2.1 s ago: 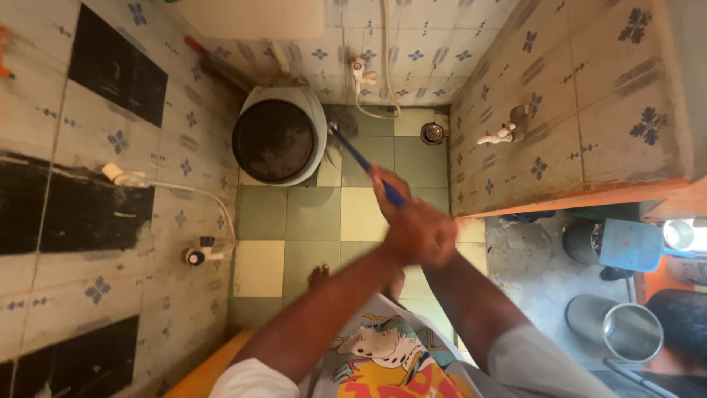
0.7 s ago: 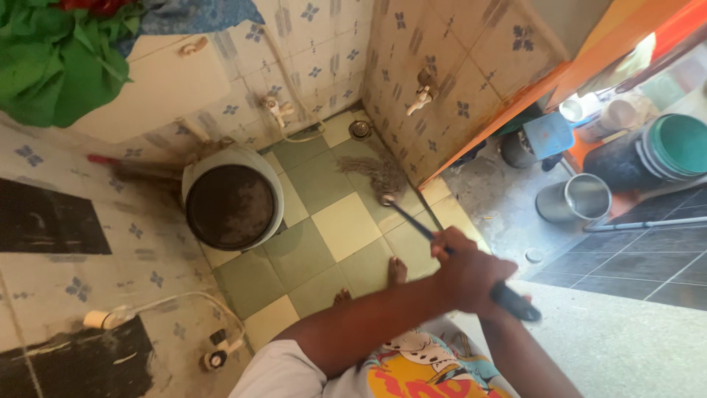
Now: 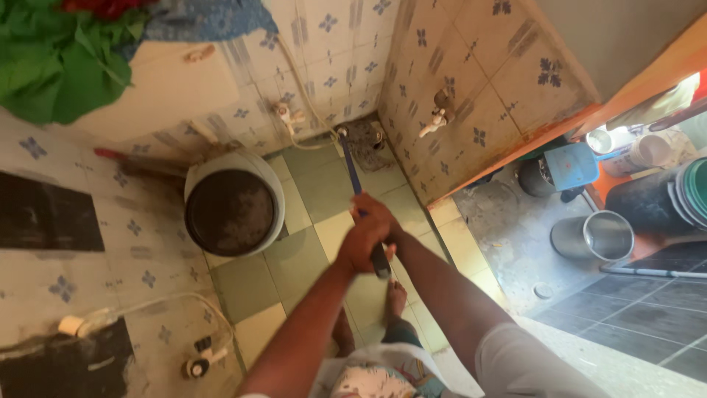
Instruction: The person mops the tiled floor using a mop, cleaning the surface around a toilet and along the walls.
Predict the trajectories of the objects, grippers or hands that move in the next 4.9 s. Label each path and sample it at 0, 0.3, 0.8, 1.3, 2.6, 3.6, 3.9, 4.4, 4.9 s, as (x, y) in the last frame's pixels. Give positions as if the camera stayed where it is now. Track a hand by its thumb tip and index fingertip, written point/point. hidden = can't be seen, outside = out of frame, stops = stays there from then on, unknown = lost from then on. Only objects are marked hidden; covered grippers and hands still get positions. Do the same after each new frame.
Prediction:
string mop with blue handle: (353, 177) (356, 208) (340, 290) (349, 219) (329, 267) (430, 256) (412, 214) (424, 245) (444, 369)
left hand: (390, 252)/(382, 242) (398, 264)/(378, 255) (408, 366)/(376, 345) outside/(347, 371) (416, 345)/(388, 335) (483, 363)/(473, 347) (409, 267)/(397, 270) (432, 337)/(416, 312) outside
right hand: (352, 213)/(355, 209) (362, 227)/(362, 230) (353, 300)/(360, 302) (337, 248)/(346, 257) (371, 306)/(363, 303) (417, 280)/(429, 282) (366, 236)/(377, 228) (395, 251)/(397, 255) (412, 376)/(421, 387)

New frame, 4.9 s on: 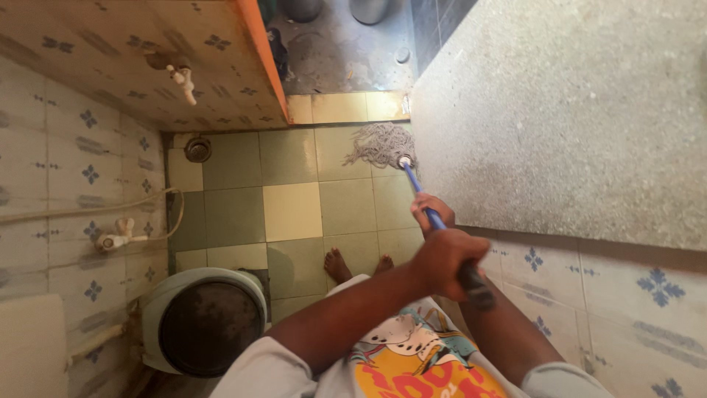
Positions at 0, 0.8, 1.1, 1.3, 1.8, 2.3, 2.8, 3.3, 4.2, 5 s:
string mop with blue handle: (414, 182) (249, 237) (316, 228) (394, 211) (434, 234) (229, 208) (256, 220) (456, 255) (190, 259) (399, 242)
left hand: (478, 285)/(468, 261) (344, 242)/(314, 252) (413, 277)/(385, 278) (479, 282)/(449, 272) (514, 291)/(493, 276) (294, 244)/(269, 248) (300, 285)/(282, 285) (519, 355)/(501, 328) (264, 303)/(239, 309) (453, 344)/(432, 328)
right hand: (414, 209)/(424, 205) (300, 241)/(281, 241) (321, 243)/(325, 235) (388, 234)/(392, 225) (423, 249)/(427, 241) (250, 244)/(249, 237) (265, 245)/(267, 238) (449, 265)/(461, 267) (231, 277)/(231, 270) (387, 262)/(393, 263)

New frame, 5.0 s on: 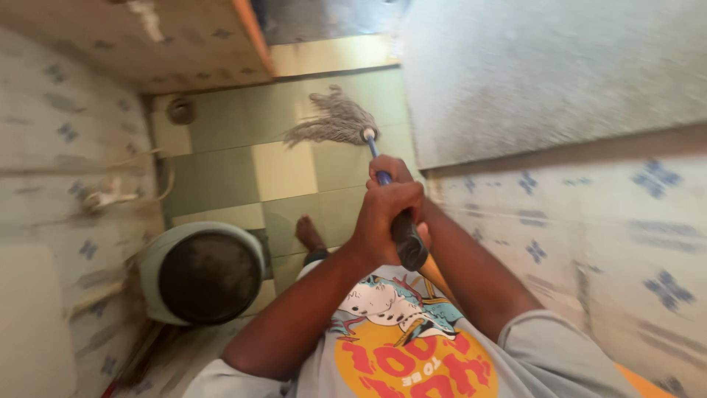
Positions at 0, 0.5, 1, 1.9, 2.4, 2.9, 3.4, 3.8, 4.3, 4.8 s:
string mop with blue handle: (374, 150) (445, 192) (414, 109) (433, 96) (449, 206) (469, 221) (411, 97) (393, 88) (399, 178) (417, 160)
left hand: (428, 232)/(407, 221) (578, 276)/(561, 248) (481, 223)/(484, 200) (421, 76)/(396, 70) (479, 202)/(458, 188) (509, 333)/(515, 305) (429, 224)/(440, 203) (415, 145)/(401, 128) (427, 155)/(412, 151) (409, 27)/(423, 113)
right hand: (369, 185)/(375, 184) (461, 187)/(451, 187) (417, 144)/(419, 152) (381, 107)/(383, 110) (418, 190)/(420, 204) (447, 236)/(451, 241) (392, 137)/(399, 141) (376, 114)/(381, 109) (385, 182)/(391, 186) (385, 160)/(391, 159)

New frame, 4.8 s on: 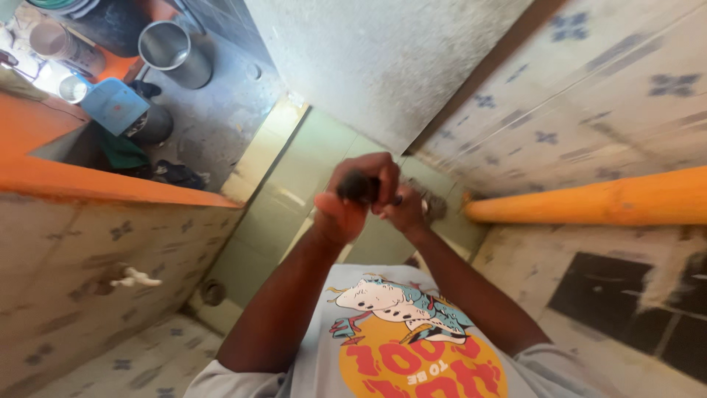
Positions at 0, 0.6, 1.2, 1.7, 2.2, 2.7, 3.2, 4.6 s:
string mop with blue handle: (398, 200) (268, 116) (338, 141) (445, 226) (420, 205) (275, 115) (267, 123) (331, 121)
left hand: (314, 201)/(373, 201) (274, 144)/(285, 133) (324, 104)/(305, 115) (456, 212)/(436, 204) (438, 285)/(423, 261) (294, 157)/(277, 149) (219, 91)/(208, 93) (359, 189)/(353, 160)
right hand: (375, 202)/(378, 197) (281, 155)/(288, 143) (331, 148)/(339, 147) (431, 218)/(435, 224) (396, 216)/(401, 216) (276, 153)/(281, 151) (273, 140)/(280, 142) (335, 156)/(346, 154)

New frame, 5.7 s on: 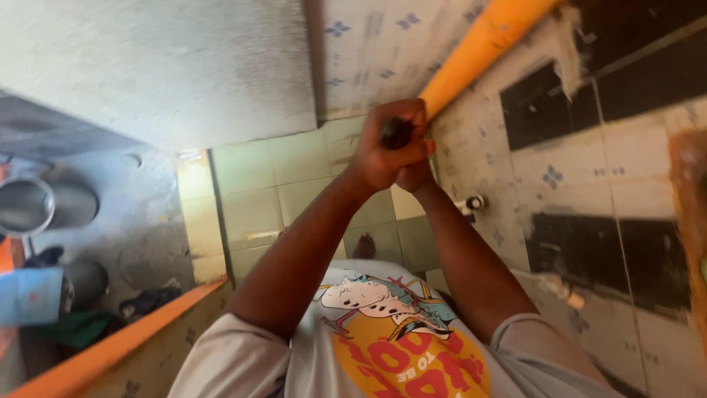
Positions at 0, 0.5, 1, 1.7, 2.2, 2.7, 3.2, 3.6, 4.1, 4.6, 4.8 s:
string mop with blue handle: (397, 134) (294, 153) (147, 163) (344, 175) (421, 173) (238, 150) (155, 182) (341, 182) (433, 199) (285, 168) (214, 169)
left hand: (424, 145)/(402, 139) (335, 169)/(317, 150) (196, 191)/(168, 190) (369, 239)/(346, 232) (485, 237)/(477, 217) (347, 236)/(342, 207) (195, 198)/(166, 199) (419, 267)/(412, 246) (482, 270)/(469, 253) (278, 164)/(256, 164) (191, 150)/(173, 158)
right hand: (377, 154)/(381, 134) (314, 173)/(322, 168) (196, 203)/(201, 194) (323, 200)/(331, 194) (412, 202)/(424, 204) (270, 190)/(282, 186) (213, 220)/(218, 206) (353, 207)/(362, 195) (426, 214)/(436, 207) (271, 148)/(277, 141) (231, 138)/(235, 135)

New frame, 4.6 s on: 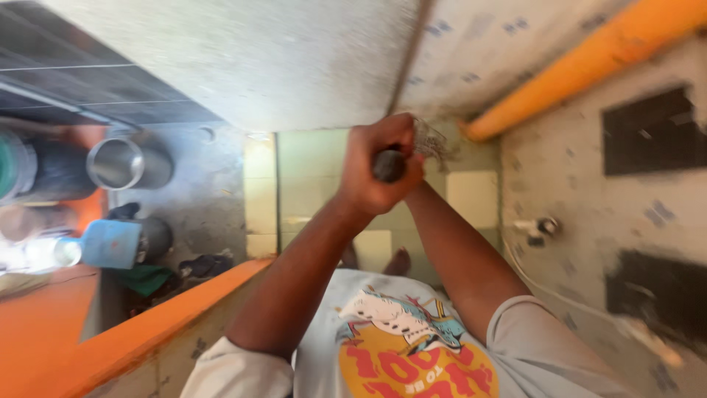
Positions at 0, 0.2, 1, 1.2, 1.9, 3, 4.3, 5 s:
string mop with blue handle: (390, 165) (321, 156) (349, 175) (382, 166) (464, 168) (505, 62) (472, 74) (269, 122)
speckled grey door: (254, 55) (254, 55) (254, 55) (254, 55) (254, 55) outside (153, 237) (112, 261)
left hand: (416, 163)/(395, 161) (341, 139)/(321, 144) (363, 174)/(344, 184) (436, 172)/(402, 185) (601, 181)/(568, 179) outside (335, 232)/(292, 247) (253, 175)/(241, 168)
right hand: (366, 141)/(370, 135) (326, 126)/(328, 124) (332, 174)/(342, 152) (360, 154)/(358, 147) (501, 146)/(487, 131) outside outside (253, 29)/(259, 28)

